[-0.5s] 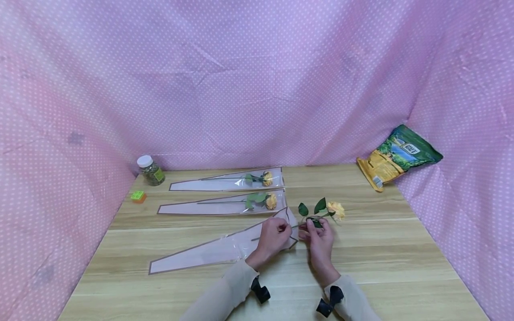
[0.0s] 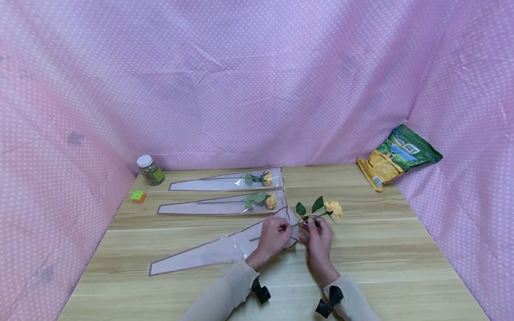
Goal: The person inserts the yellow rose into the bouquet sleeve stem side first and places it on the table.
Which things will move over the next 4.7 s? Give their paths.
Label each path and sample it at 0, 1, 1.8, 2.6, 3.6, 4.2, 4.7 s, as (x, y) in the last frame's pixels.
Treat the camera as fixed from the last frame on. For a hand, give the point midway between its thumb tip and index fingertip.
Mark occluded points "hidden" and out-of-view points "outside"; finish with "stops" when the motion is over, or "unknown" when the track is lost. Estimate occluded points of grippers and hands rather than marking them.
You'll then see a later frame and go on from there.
yellow rose: (320, 212) (310, 213) (317, 210) (307, 214) stops
left hand: (290, 232) (292, 230) (292, 231) (292, 230) (294, 228) (282, 221) (279, 232)

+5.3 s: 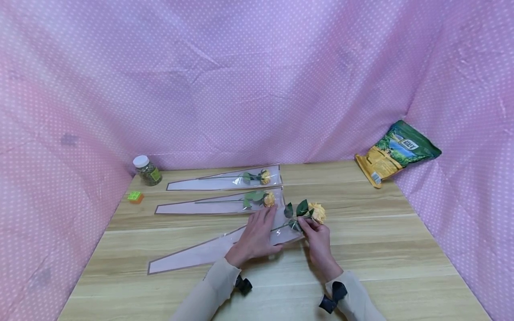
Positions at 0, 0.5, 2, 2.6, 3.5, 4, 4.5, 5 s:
yellow rose: (304, 213) (301, 212) (292, 216) (285, 220) (278, 222) (276, 228) (273, 230) (270, 234)
right hand: (298, 219) (303, 218) (311, 214) (303, 217) (296, 224) (292, 226) (289, 224) (286, 227)

